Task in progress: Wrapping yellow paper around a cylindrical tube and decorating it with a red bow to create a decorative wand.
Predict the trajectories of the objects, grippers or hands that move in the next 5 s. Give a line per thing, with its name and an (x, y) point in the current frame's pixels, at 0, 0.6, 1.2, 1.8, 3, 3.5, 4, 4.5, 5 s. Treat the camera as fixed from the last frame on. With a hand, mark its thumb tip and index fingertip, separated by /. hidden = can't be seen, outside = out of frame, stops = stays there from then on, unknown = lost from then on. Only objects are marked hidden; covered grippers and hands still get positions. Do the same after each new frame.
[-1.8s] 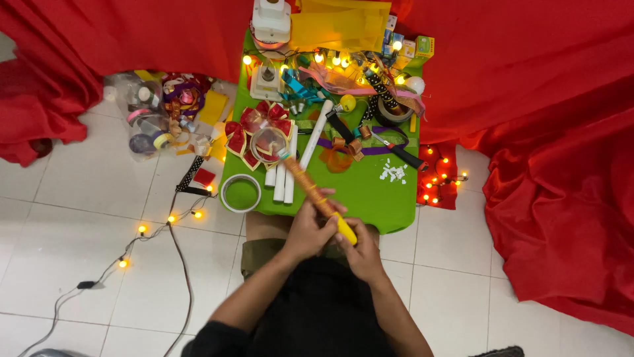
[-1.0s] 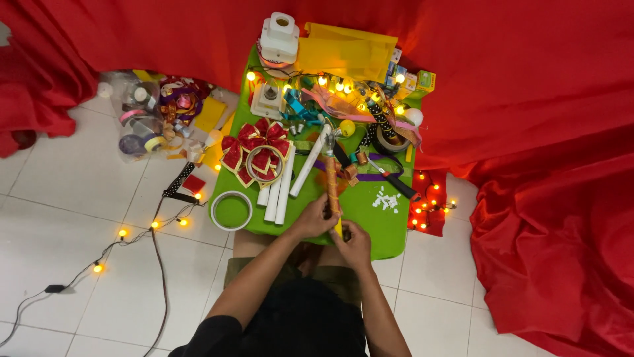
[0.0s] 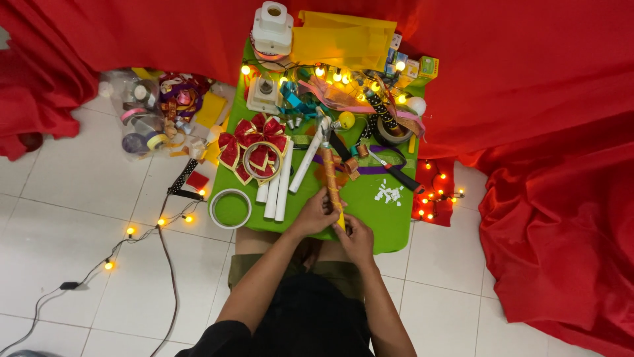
yellow wand with orange ribbon wrap and bulb tip: (331, 177) (327, 178) (319, 185) (316, 191) stops
small copper ribbon curl: (363, 151) (363, 151) (363, 151) (363, 151) (363, 151) (365, 192) (368, 216) (351, 166) (348, 147)
left hand: (340, 216)/(339, 189) (340, 211)/(337, 191) (331, 200)/(333, 184) (322, 203)/(322, 186) stops
right hand: (335, 227)/(340, 217) (334, 227)/(340, 215) (337, 229)/(339, 217) (358, 205)/(354, 199) (349, 173)/(355, 161) (366, 195)/(372, 187) (371, 217)/(376, 211) (354, 164)/(356, 158) (372, 161)/(371, 155)

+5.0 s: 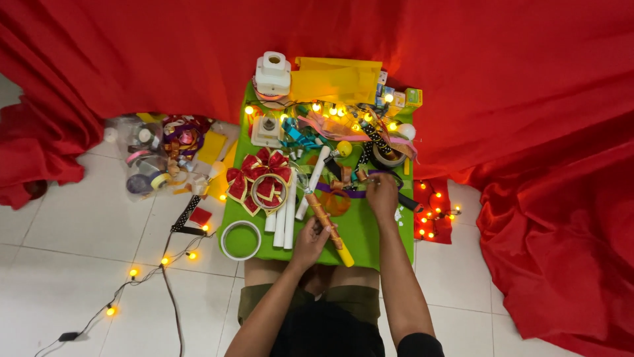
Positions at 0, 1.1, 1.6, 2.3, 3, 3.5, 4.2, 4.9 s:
yellow wand with orange ribbon wrap and bulb tip: (321, 216) (324, 212) (327, 210) (329, 213) stops
sheer green ribbon piece: hidden (385, 181) (358, 234) (354, 235) (334, 251) (337, 246) (342, 250) (388, 256)
left hand: (330, 227)/(329, 214) (333, 223)/(330, 211) (335, 221)/(330, 218) (334, 219)/(323, 215) (343, 259)/(340, 238) (331, 248)/(328, 233) (336, 254)/(334, 238) (335, 215)/(323, 212)
right hand: (372, 186)/(370, 180) (380, 181)/(386, 187) (350, 243)/(359, 244) (349, 248)/(355, 248) (346, 257)/(345, 260) (350, 257)/(363, 235) (353, 257)/(354, 253) (387, 258)/(388, 256)

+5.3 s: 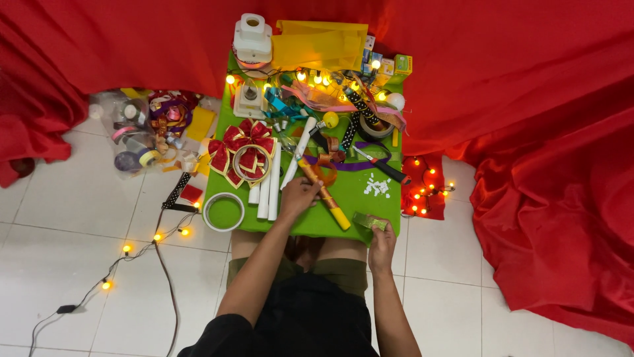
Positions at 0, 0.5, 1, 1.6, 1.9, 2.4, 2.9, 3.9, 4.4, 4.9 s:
yellow wand with orange ribbon wrap and bulb tip: (318, 182) (314, 191) (311, 198) (311, 201) (311, 200) (312, 199) (313, 201) (311, 199) (315, 195) (308, 195)
sheer green ribbon piece: (371, 222) (369, 224) (359, 215) (345, 216) (344, 216) (340, 215) (339, 215) (340, 227) (342, 224) (335, 221)
left hand: (321, 185)/(311, 185) (318, 197)/(315, 189) (312, 204)/(314, 191) (317, 208)/(317, 196) (316, 206)/(314, 194) (316, 205)/(313, 195) (318, 206)/(314, 198) (316, 204)/(312, 195) (321, 213)/(321, 198) (327, 216)/(328, 207)
right hand: (374, 225)/(374, 220) (376, 222)/(374, 217) (365, 218)/(362, 217) (345, 216)/(346, 216) (346, 216)/(344, 215) (346, 215)/(340, 213) (349, 213)/(341, 210) (333, 234)/(334, 214) (338, 232)/(340, 214) (337, 228)/(336, 209)

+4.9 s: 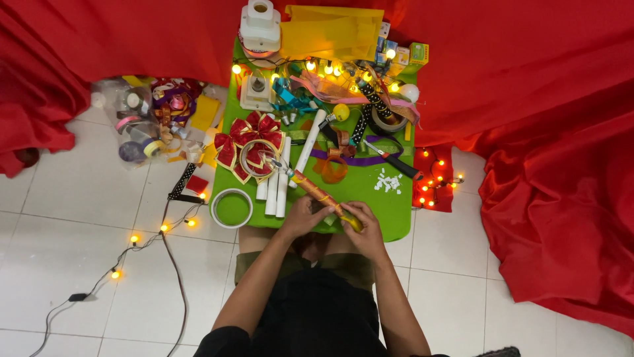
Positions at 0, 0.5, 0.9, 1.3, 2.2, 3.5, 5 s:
yellow wand with orange ribbon wrap and bulb tip: (313, 190) (310, 188) (310, 189) (311, 188) (320, 184) (316, 186) (294, 213)
left hand: (332, 211)/(333, 202) (329, 206)/(330, 197) (328, 205)/(327, 195) (329, 207)/(327, 197) (336, 205)/(328, 198) (336, 215)/(328, 198) (334, 235)/(322, 214)
right hand: (342, 224)/(342, 205) (344, 220)/(340, 203) (343, 222)/(338, 205) (338, 213)/(340, 208) (338, 219)/(341, 210) (340, 218)/(344, 208) (346, 237)/(361, 200)

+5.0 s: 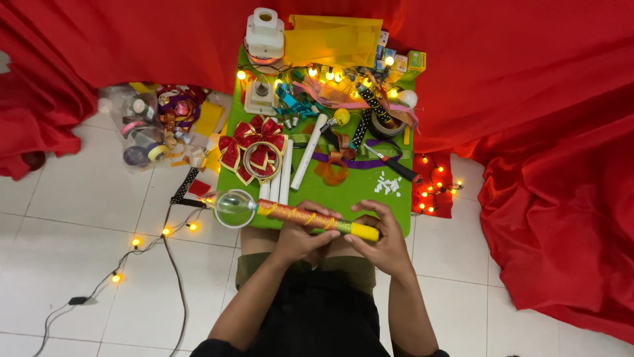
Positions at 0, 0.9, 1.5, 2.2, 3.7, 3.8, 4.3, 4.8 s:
yellow wand with orange ribbon wrap and bulb tip: (297, 215) (296, 201) (303, 205) stops
sheer green ribbon piece: (343, 227) (335, 216) (343, 222) (344, 221) (345, 225) stops
left hand: (337, 237)/(325, 216) (332, 215)/(320, 203) (340, 218)/(328, 205) (341, 222)/(327, 207) (335, 223)/(332, 212) (336, 223)/(332, 212) (336, 224)/(332, 213) (341, 227)/(333, 212)
right hand: (349, 239)/(363, 203) (349, 233)/(351, 226) (344, 228)/(345, 233) (346, 225)/(345, 229) (348, 230)/(349, 235) stops

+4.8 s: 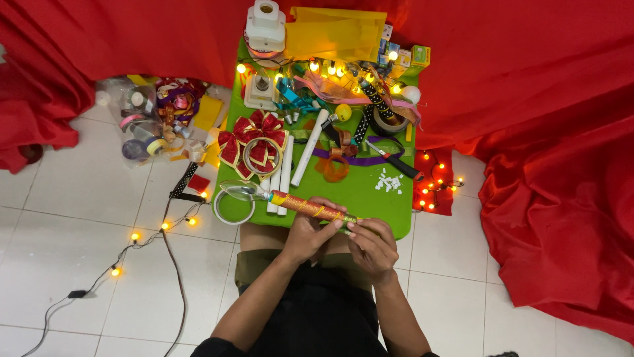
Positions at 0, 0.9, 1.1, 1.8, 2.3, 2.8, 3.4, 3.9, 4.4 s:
yellow wand with orange ribbon wrap and bulb tip: (301, 205) (301, 206) (301, 208) (299, 214) (296, 218) (296, 223) (304, 202) (317, 182) (325, 180)
sheer green ribbon piece: (350, 221) (350, 222) (350, 224) (351, 224) (351, 225) (352, 226) (343, 220) (336, 223) (338, 213)
left hand: (341, 224)/(333, 209) (344, 225)/(333, 209) (344, 227)/(333, 211) (344, 232)/(335, 217) (348, 234)/(335, 219) (349, 238)/(337, 222) (338, 229)/(332, 211) (334, 218)/(331, 194) (334, 207)/(326, 189)
right hand: (347, 231)/(348, 235) (347, 235)/(348, 238) (350, 232)/(350, 235) (354, 230)/(355, 230) (351, 229)/(359, 226) (352, 231)/(360, 218) (343, 225)/(345, 215) (336, 231)/(336, 214) (336, 226)/(339, 208)

